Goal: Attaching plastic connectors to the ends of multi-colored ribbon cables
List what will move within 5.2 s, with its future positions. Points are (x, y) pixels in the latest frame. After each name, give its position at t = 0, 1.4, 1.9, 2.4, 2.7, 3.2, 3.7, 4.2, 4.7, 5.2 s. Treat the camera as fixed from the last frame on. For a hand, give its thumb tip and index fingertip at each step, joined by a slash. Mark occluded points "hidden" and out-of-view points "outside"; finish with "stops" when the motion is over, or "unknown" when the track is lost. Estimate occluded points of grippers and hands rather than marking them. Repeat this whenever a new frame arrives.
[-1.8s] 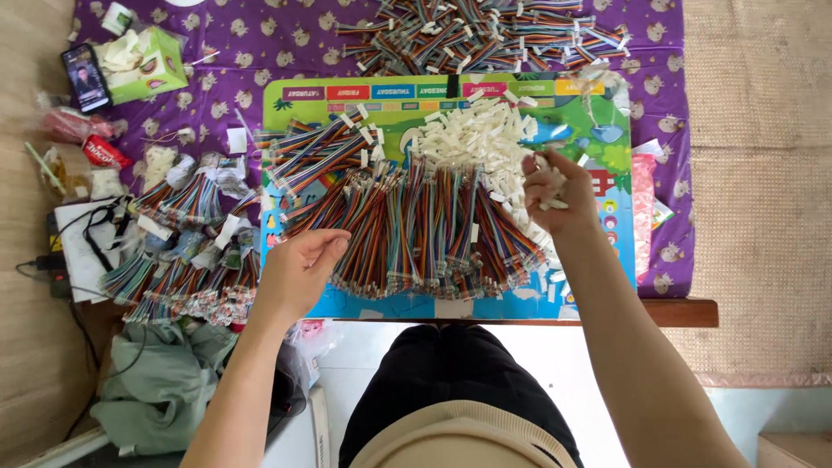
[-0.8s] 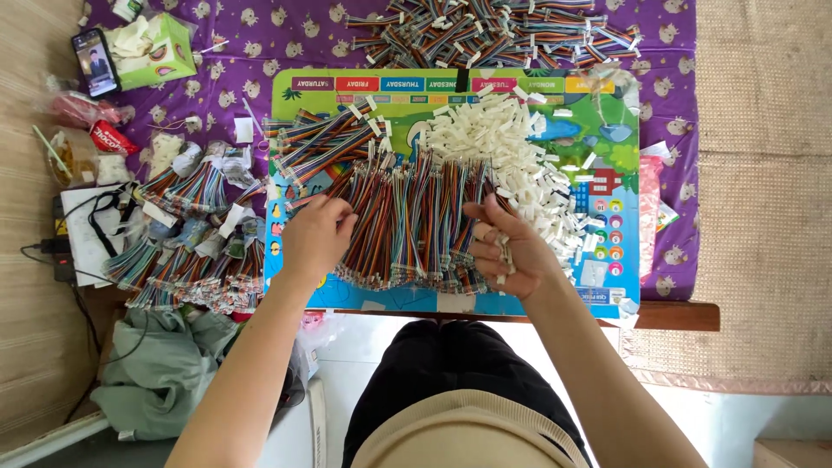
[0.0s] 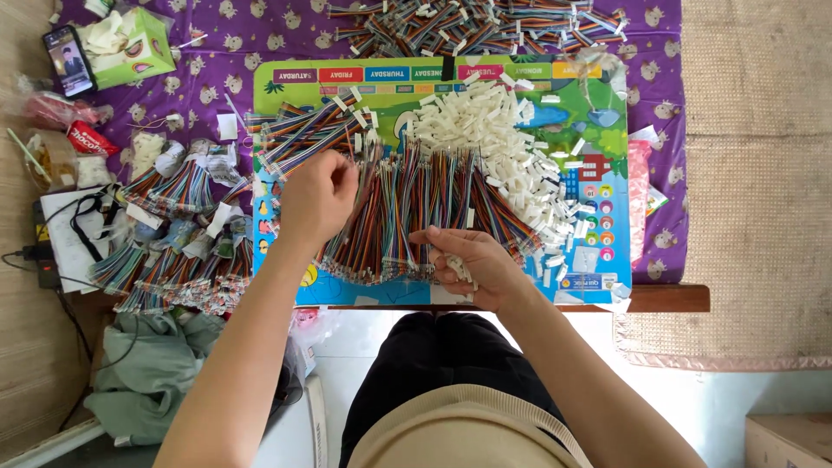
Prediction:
handful of white plastic connectors: (462, 272) (467, 300) (481, 308) (498, 317) (502, 321) (499, 320) (498, 329) (495, 324) (492, 287) (481, 295)
multi-colored ribbon cable: hidden (404, 244) (414, 310) (413, 342) (410, 343) (405, 342) (407, 336) (410, 329) (402, 294) (401, 311)
left hand: (357, 174)/(351, 179) (422, 259)/(435, 259) (443, 256)/(447, 268) (453, 309)/(451, 317) (452, 312)/(454, 311) (449, 308)/(452, 311) (453, 293)/(455, 302) (449, 288)/(454, 297) (420, 264)/(431, 263) (443, 285)/(449, 289)
right hand: (430, 228)/(416, 239) (426, 310)/(424, 314) (467, 277)/(458, 291) (449, 274)/(439, 279) (455, 276)/(444, 286) (454, 260)/(435, 292) (456, 267)/(433, 280) (469, 260)/(448, 305) (491, 241)/(443, 233) (448, 252)/(438, 239)

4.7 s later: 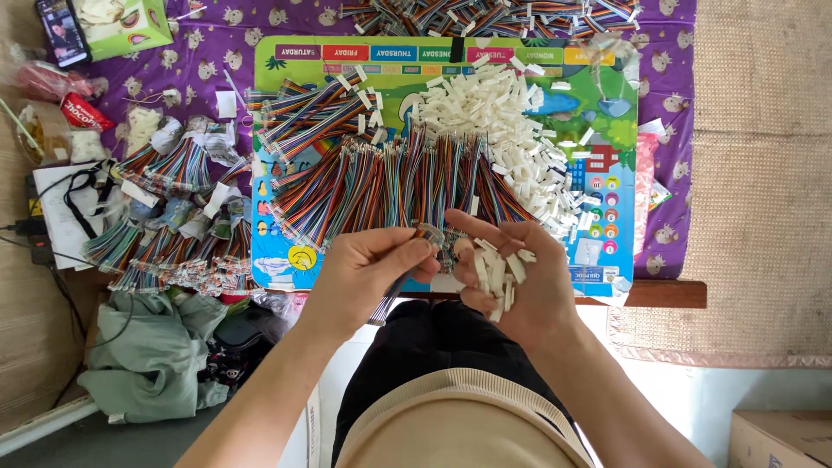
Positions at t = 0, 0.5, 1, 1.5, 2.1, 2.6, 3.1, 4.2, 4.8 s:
multi-colored ribbon cable: (406, 277) (400, 294) (376, 283) (362, 277) (361, 269) (356, 267) (357, 277) (374, 301) (371, 298)
white plastic connector: hidden hidden (444, 250) (447, 257) (445, 260) (442, 253) (442, 268) (451, 273) (444, 278)
left hand: (425, 247)/(436, 247) (448, 269)/(454, 273) (441, 269)/(442, 274) (431, 273)/(430, 279) (427, 270)/(432, 276) (422, 266)/(429, 275) (423, 284)/(427, 290) (434, 291)/(436, 303) (425, 292)/(427, 314)
right hand: (498, 226)/(448, 217) (453, 237)/(443, 223) (458, 252)/(438, 243) (465, 264)/(451, 240) (460, 266)/(445, 248) (454, 266)/(443, 246) (453, 282)/(445, 264) (450, 285)/(447, 271) (440, 279)/(437, 269)

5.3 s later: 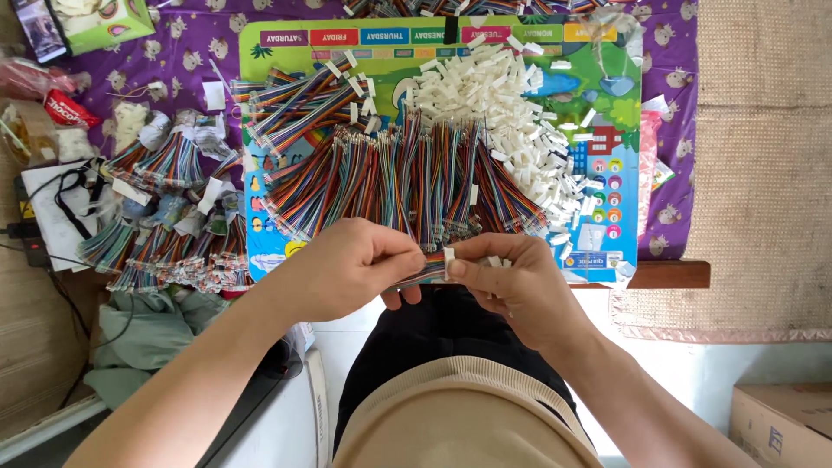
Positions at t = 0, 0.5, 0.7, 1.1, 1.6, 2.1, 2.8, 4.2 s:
handful of white plastic connectors: (494, 265) (494, 261) (495, 285) (478, 264) (480, 253) (463, 281) (487, 290) (513, 271)
multi-colored ribbon cable: (383, 281) (388, 268) (386, 267) (344, 193) (307, 117) stops
multi-colored ribbon cable: hidden hidden hidden hidden (329, 189) (423, 166) (417, 219) (425, 305)
white plastic connector: (450, 263) (448, 250) (449, 258) (410, 184) (343, 87) stops
left hand: (421, 263)/(419, 299) (432, 263)/(413, 282) (433, 270)/(407, 284) (390, 197)/(398, 207) (336, 200)/(327, 200) (428, 240)/(440, 226) (405, 145)/(426, 139) (470, 257)/(477, 280)
right hand: (452, 271)/(448, 258) (451, 261)/(448, 247) (453, 268)/(448, 256) (443, 231)/(442, 230) (458, 205)/(434, 219) (421, 250)/(416, 256) (445, 301)/(432, 300) (473, 247)/(455, 232)

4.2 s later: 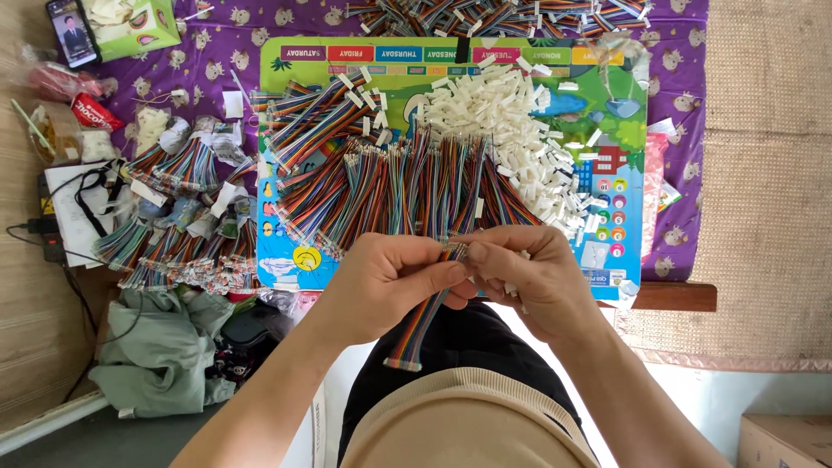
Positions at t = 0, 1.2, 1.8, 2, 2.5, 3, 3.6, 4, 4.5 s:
handful of white plastic connectors: (511, 279) (508, 286) (505, 291) (500, 289) (504, 288) (499, 278) (492, 266) (503, 257) (510, 275)
multi-colored ribbon cable: (424, 309) (428, 310) (425, 305) (422, 317) (415, 322) (408, 303) (398, 273) (398, 277) (384, 279)
left hand: (468, 264)/(475, 285) (468, 278)/(475, 280) (463, 274)/(468, 278) (469, 283)/(472, 291) (462, 271)/(469, 278) (444, 271)/(448, 270) (428, 245)/(437, 241) (444, 263)/(449, 266) (457, 290)/(461, 294)
right hand: (473, 255)/(456, 240) (472, 238)/(466, 253) (471, 238)/(470, 260) (463, 237)/(459, 267) (465, 235)/(457, 244) (484, 252)/(451, 225) (448, 253)/(448, 242) (458, 255)/(455, 239) (463, 272)/(457, 262)

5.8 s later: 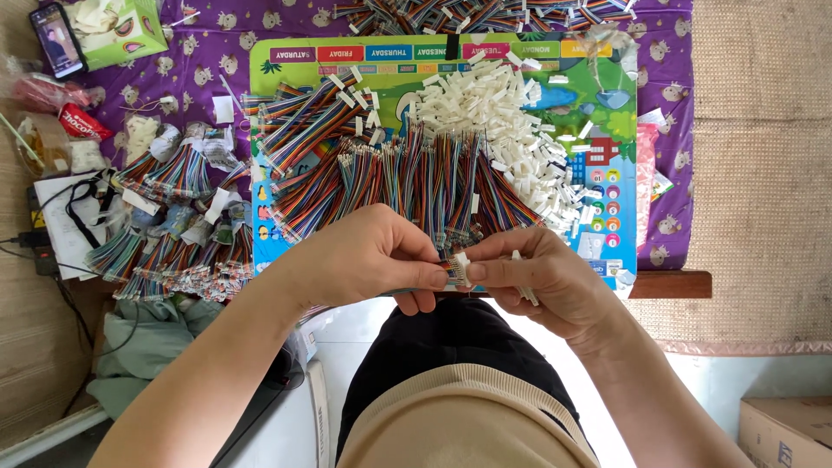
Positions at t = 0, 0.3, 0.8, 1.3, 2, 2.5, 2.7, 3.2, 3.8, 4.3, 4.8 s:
handful of white plastic connectors: (524, 283) (524, 283) (516, 282) (515, 286) (506, 288) (500, 281) (497, 280) (496, 285) (490, 296) (505, 298) (509, 301)
multi-colored ribbon cable: (377, 289) (378, 288) (378, 296) (381, 304) (381, 305) (386, 307) (382, 305) (390, 294) (390, 292) (399, 293) (396, 301)
white plastic connector: (462, 269) (461, 269) (460, 275) (462, 284) (456, 281) (455, 280) (452, 280) (450, 272) (445, 277) (456, 272) (457, 277)
left hand: (448, 283)/(447, 293) (445, 283)/(449, 294) (444, 288)/(453, 297) (447, 298)/(456, 306) (439, 298)/(439, 313) (441, 288)/(445, 309) (434, 288)/(437, 313) (440, 284)/(431, 315) (438, 287)/(424, 307) (422, 265)/(434, 263) (419, 268)/(431, 274)
right hand: (475, 277)/(460, 257) (470, 278)/(460, 261) (466, 284)/(457, 269) (470, 294)/(464, 281) (457, 288)/(454, 277) (453, 287)/(454, 276) (453, 287)/(452, 274) (451, 277)/(450, 269) (446, 280)/(445, 272) (461, 278)/(454, 264) (466, 283)/(457, 267)

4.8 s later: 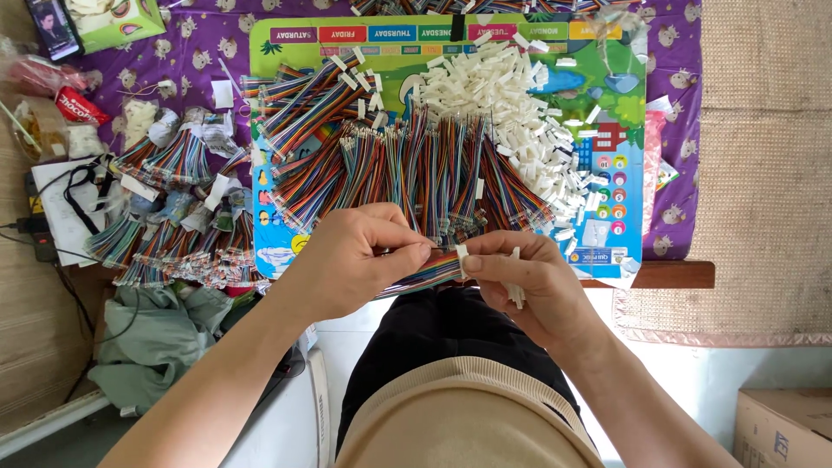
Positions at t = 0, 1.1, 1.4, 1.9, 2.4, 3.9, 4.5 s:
handful of white plastic connectors: (515, 286) (495, 263) (441, 280) (484, 290) (488, 270) hidden (525, 286)
multi-colored ribbon cable: (403, 281) (313, 108) stops
multi-colored ribbon cable: hidden (342, 195) (393, 180) (442, 174) (434, 178) (437, 316) (424, 305)
white plastic connector: (463, 260) (350, 83) stops
left hand: (425, 250)/(437, 256) (348, 215)/(339, 212) (403, 216)/(397, 222) (444, 228)/(439, 232) (464, 240)/(470, 242) (482, 281)/(474, 295) (469, 262)/(473, 269)
right hand: (472, 267)/(462, 251) (476, 219)/(456, 224) (404, 243)/(394, 250) (454, 248)/(438, 257) (447, 259)/(441, 260) (450, 234)/(447, 253) (490, 221)/(467, 251)

